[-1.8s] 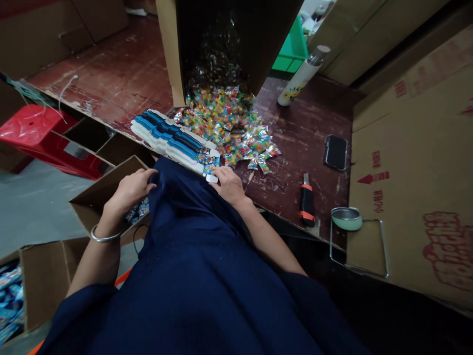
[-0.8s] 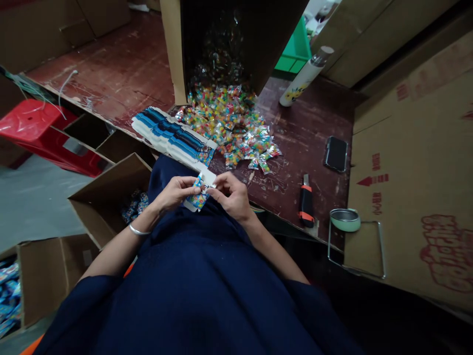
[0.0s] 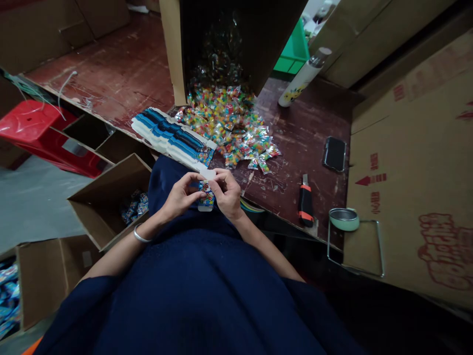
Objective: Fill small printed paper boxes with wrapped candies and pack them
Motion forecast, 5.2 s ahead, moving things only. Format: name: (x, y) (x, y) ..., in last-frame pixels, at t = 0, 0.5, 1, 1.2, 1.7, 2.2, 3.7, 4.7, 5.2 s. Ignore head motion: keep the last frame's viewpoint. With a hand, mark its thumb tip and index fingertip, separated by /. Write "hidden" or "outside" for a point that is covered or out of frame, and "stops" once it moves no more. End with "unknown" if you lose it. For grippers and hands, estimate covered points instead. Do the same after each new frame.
small blue printed paper box: (206, 194) (204, 194) (207, 200) (202, 205) (203, 198) (208, 191) (209, 196) hidden hidden
small blue printed paper box: (206, 155) (206, 155) (206, 155) (206, 155) (206, 155) (206, 155) (206, 155) (201, 165) (197, 190)
candy in clear wrapper: hidden hidden hidden (265, 162) (256, 166) (217, 186) hidden hidden hidden
left hand: (209, 193)/(201, 181) (206, 195)/(198, 178) (209, 196)/(203, 186) (200, 203)/(201, 189) (205, 200)/(207, 194) (205, 197)/(212, 188) (211, 197)/(206, 178) (192, 174)/(192, 181) (198, 197)/(205, 186)
right hand: (211, 181)/(213, 182) (206, 177)/(211, 179) (220, 178)/(221, 180) (258, 162)/(262, 160) (255, 168)/(254, 165) (221, 183)/(222, 185) (210, 181)/(214, 186) (207, 181)/(203, 185) (195, 200)/(196, 183)

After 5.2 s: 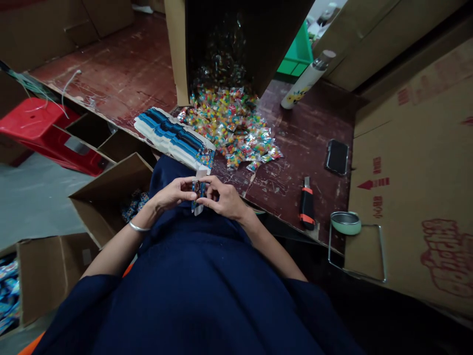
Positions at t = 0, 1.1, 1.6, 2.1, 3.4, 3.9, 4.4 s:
small blue printed paper box: (199, 190) (197, 195) (200, 197) (199, 188) (208, 195) (209, 197) (198, 206)
left hand: (199, 197)/(206, 186) (197, 203)/(205, 192) (200, 205)/(209, 194) (203, 191)/(200, 187) (209, 195)/(203, 178) (210, 196)/(209, 176) (196, 208)/(201, 193)
right hand: (196, 200)/(198, 183) (202, 199)/(201, 182) (206, 199)/(207, 193) (205, 193)/(210, 184) (211, 179)/(215, 182) (213, 180)/(217, 187) (236, 164)/(236, 163)

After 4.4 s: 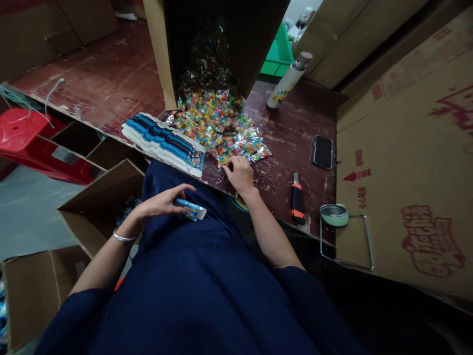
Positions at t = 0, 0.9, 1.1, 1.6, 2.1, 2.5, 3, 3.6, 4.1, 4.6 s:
small blue printed paper box: (191, 209) (200, 193) (202, 198) (200, 196) (197, 197) hidden hidden hidden hidden hidden
left hand: (189, 212)/(194, 196) (202, 197)/(197, 177) (205, 200)/(199, 187) (202, 200)/(197, 184) (199, 196)/(196, 184) (145, 191)/(148, 179) (158, 192)/(161, 182) (166, 194)/(168, 183) (185, 201)/(187, 193) (197, 184)/(200, 191)
right hand: (227, 165)/(227, 164) (203, 188)/(203, 181) (203, 188)/(203, 190) (200, 186)/(206, 185) (203, 185)/(200, 187) (168, 157)/(166, 139) (165, 159)/(168, 137) (191, 168)/(195, 145) (220, 185)/(217, 179) (220, 189)/(214, 186)

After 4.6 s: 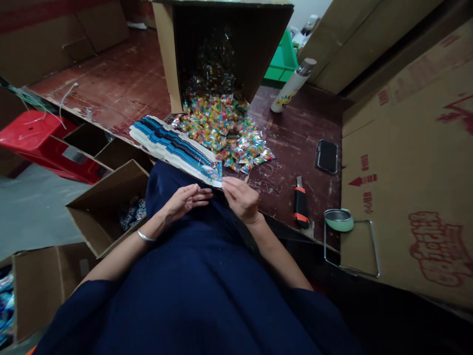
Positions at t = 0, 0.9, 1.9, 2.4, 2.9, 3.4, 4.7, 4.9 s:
small blue printed paper box: (217, 175) (193, 199) (202, 200) (200, 199) (201, 202) (191, 216) (206, 188) (203, 190)
left hand: (200, 185)/(202, 192) (194, 199)/(202, 191) (204, 196)/(199, 185) (204, 198)/(196, 182) (204, 199)/(202, 185) (191, 214)/(197, 199) (208, 198)/(198, 189) (206, 196)/(198, 178)
right hand: (222, 190)/(216, 187) (197, 205)/(198, 190) (205, 186)/(207, 188) (202, 184)/(207, 185) (207, 184)/(209, 193) (231, 167)/(231, 160) (209, 180)/(208, 185) (209, 184)/(208, 178)

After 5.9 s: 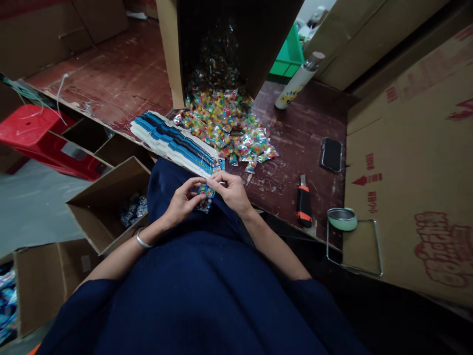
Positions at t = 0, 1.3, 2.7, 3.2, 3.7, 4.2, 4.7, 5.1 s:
small blue printed paper box: (219, 166) (220, 169) (197, 188) (206, 195) (205, 196) (207, 198) (208, 206) (200, 206)
left hand: (208, 195)/(205, 181) (181, 196)/(182, 187) (200, 184)/(199, 186) (206, 193)/(202, 178) (207, 193)/(197, 180) (207, 196)/(205, 178) (204, 205)/(203, 191) (199, 210)/(203, 207)
right hand: (208, 180)/(210, 187) (220, 175)/(226, 165) (202, 187)/(207, 186) (208, 182)/(209, 179) (205, 181)/(211, 181) (209, 180)/(214, 185) (244, 168)/(246, 166) (253, 167)/(249, 167)

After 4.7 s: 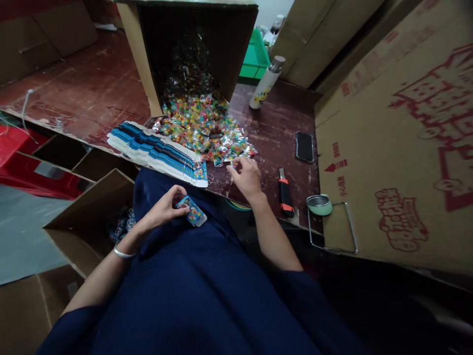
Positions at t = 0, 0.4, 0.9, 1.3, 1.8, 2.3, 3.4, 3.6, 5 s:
small blue printed paper box: (192, 211) (185, 213) (193, 205) (197, 201) (194, 197) (195, 203) (158, 190) hidden hidden
candy in clear wrapper: (230, 167) (231, 167) (233, 168) (201, 188) hidden hidden hidden hidden hidden
left hand: (189, 211)/(187, 197) (185, 217)/(189, 212) (195, 210)/(194, 205) (198, 205)/(197, 196) (195, 203)/(192, 191) (198, 204)/(190, 192) (163, 197)/(164, 188) (141, 196)/(139, 185) (183, 182)/(172, 167)
right hand: (225, 169)/(227, 167) (234, 167)/(231, 168) (232, 168)/(231, 167) (207, 183)/(207, 184) (197, 189)/(197, 191) (195, 192)/(196, 192) (197, 190)/(196, 174) (203, 189)/(200, 176) (210, 190)/(205, 191)

